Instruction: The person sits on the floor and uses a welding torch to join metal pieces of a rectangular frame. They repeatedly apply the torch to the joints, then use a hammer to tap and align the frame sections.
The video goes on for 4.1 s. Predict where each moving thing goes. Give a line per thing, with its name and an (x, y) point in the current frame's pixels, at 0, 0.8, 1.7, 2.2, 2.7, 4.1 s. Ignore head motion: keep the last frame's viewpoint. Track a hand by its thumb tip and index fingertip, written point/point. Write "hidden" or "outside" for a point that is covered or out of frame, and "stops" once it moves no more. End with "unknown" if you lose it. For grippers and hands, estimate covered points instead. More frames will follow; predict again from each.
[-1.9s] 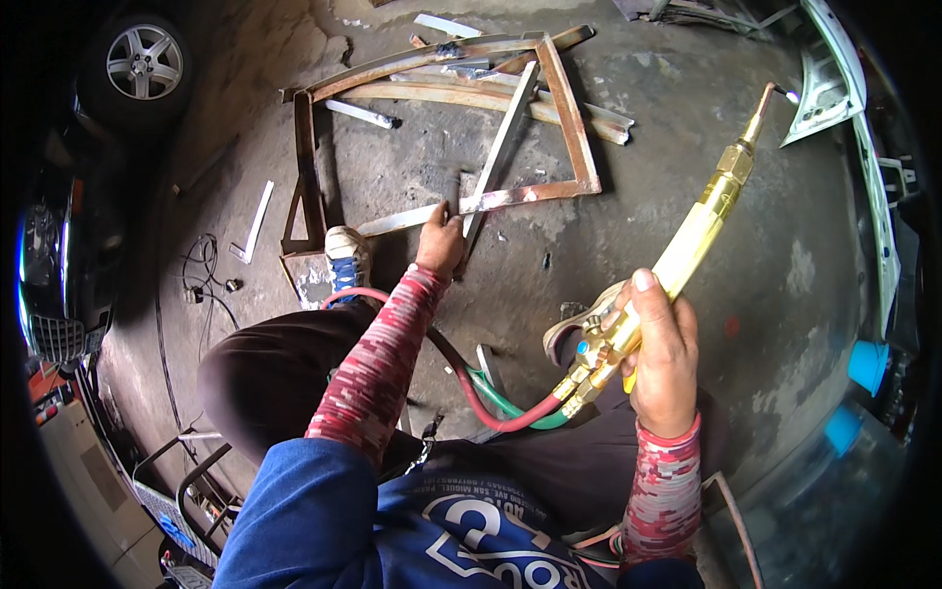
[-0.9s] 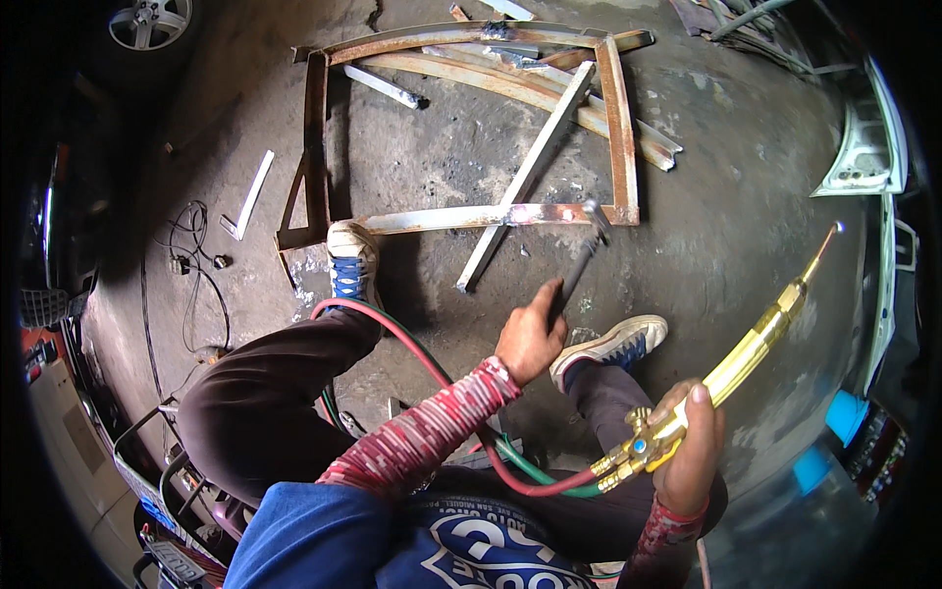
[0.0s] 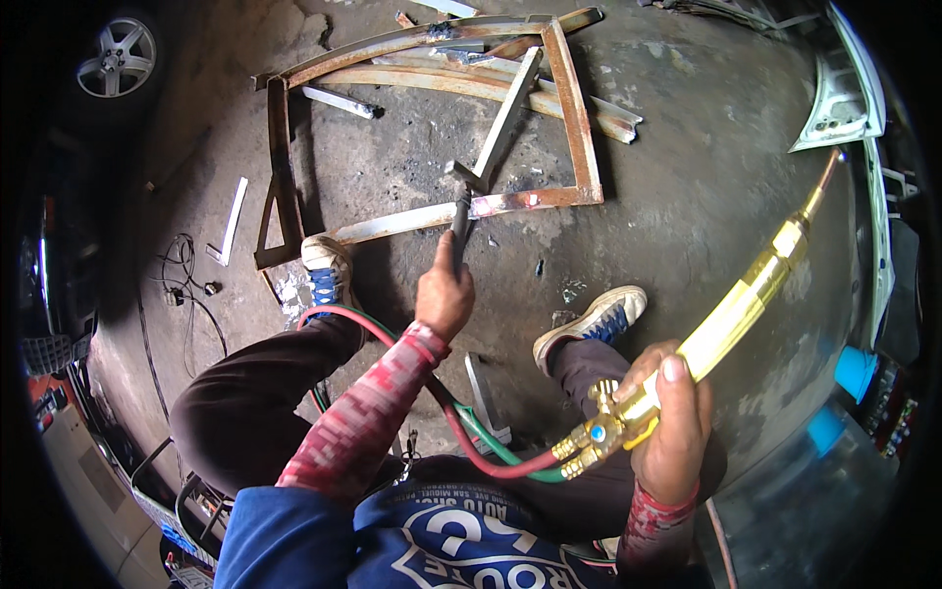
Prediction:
brass gas torch with hoses: (712, 336) (663, 354) (687, 379) (681, 377) (684, 374) (626, 367)
dark-handled hammer: (461, 211) (452, 217) (475, 295) (500, 236) (515, 234) (445, 267)
rusty rectangular metal frame: (427, 130) (427, 130) (427, 130) (432, 126) (431, 119) (392, 209)
left hand: (464, 264)/(450, 233) (440, 251)/(442, 226) (459, 296)/(447, 303) (481, 261)/(475, 268) (501, 249)/(488, 261) (426, 321)/(427, 293)
right hand: (677, 357)/(647, 376) (632, 365)/(608, 371) (673, 374)/(648, 386) (659, 382)/(635, 385) (655, 384)/(634, 387) (591, 380)/(573, 383)

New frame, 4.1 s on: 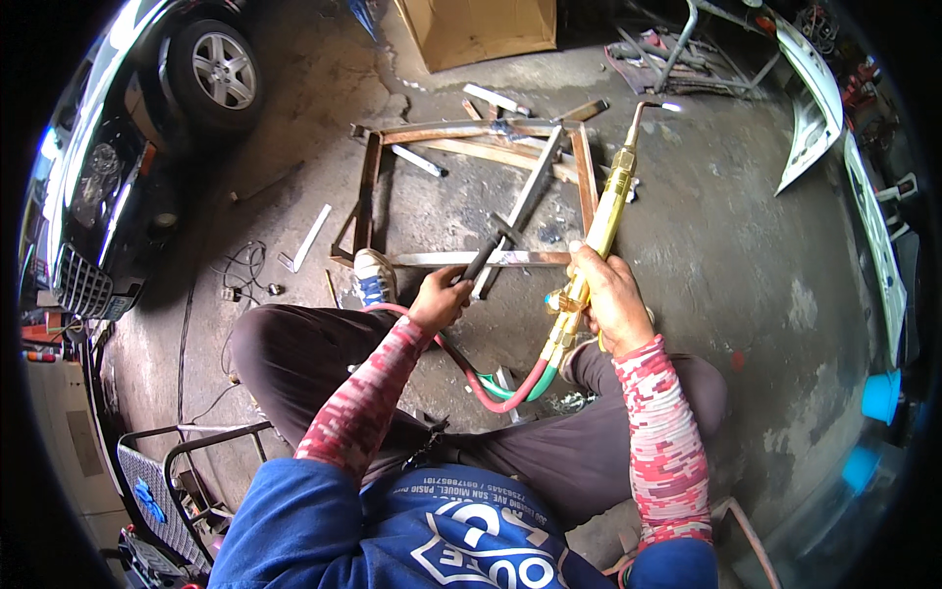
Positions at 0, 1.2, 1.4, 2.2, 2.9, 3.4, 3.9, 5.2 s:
brass gas torch with hoses: (601, 239) (548, 237) (534, 248) (508, 256) (465, 274) (455, 266) (452, 228) (446, 189)
dark-handled hammer: (487, 249) (449, 263) (448, 272) (424, 318) (431, 370) (436, 342) hidden (423, 339)
left hand: (469, 286)/(472, 274) (446, 291)/(442, 279) (438, 311)/(439, 290) (401, 337)/(406, 331) (409, 366)/(409, 364) (441, 339)/(442, 345) (437, 292)/(433, 278) (430, 195)/(435, 208)
right hand: (577, 243)/(570, 264) (526, 242)/(523, 272) (510, 254)/(506, 278) (486, 258)/(490, 290) (445, 298)/(453, 323) (441, 277)/(449, 308) (436, 232)/(445, 264) (441, 230)/(435, 220)

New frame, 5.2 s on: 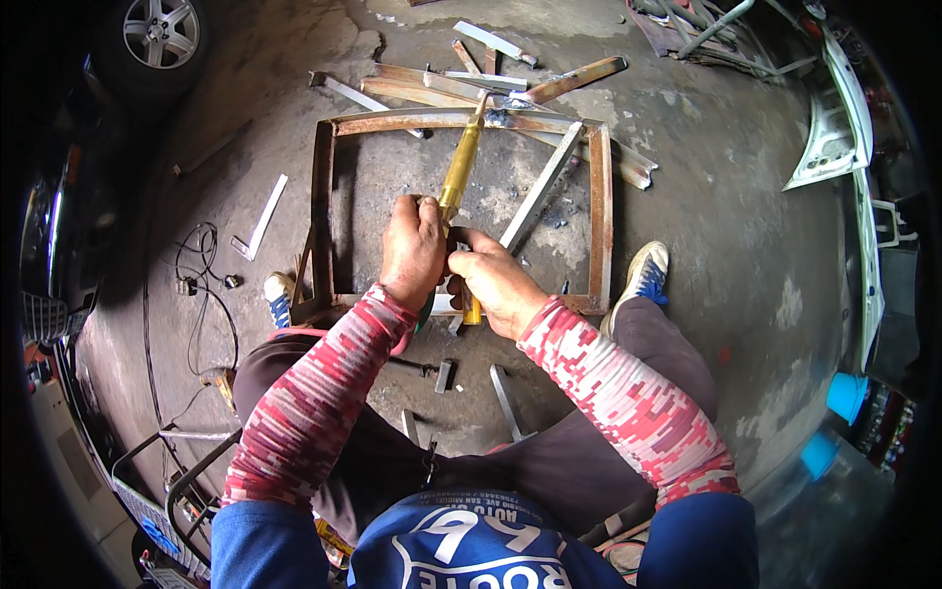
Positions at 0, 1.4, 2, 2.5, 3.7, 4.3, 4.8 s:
right hand: (449, 260)/(436, 237) (466, 254)/(448, 227) (466, 256)/(447, 222) (465, 251)/(445, 224) (457, 250)/(439, 220) stops

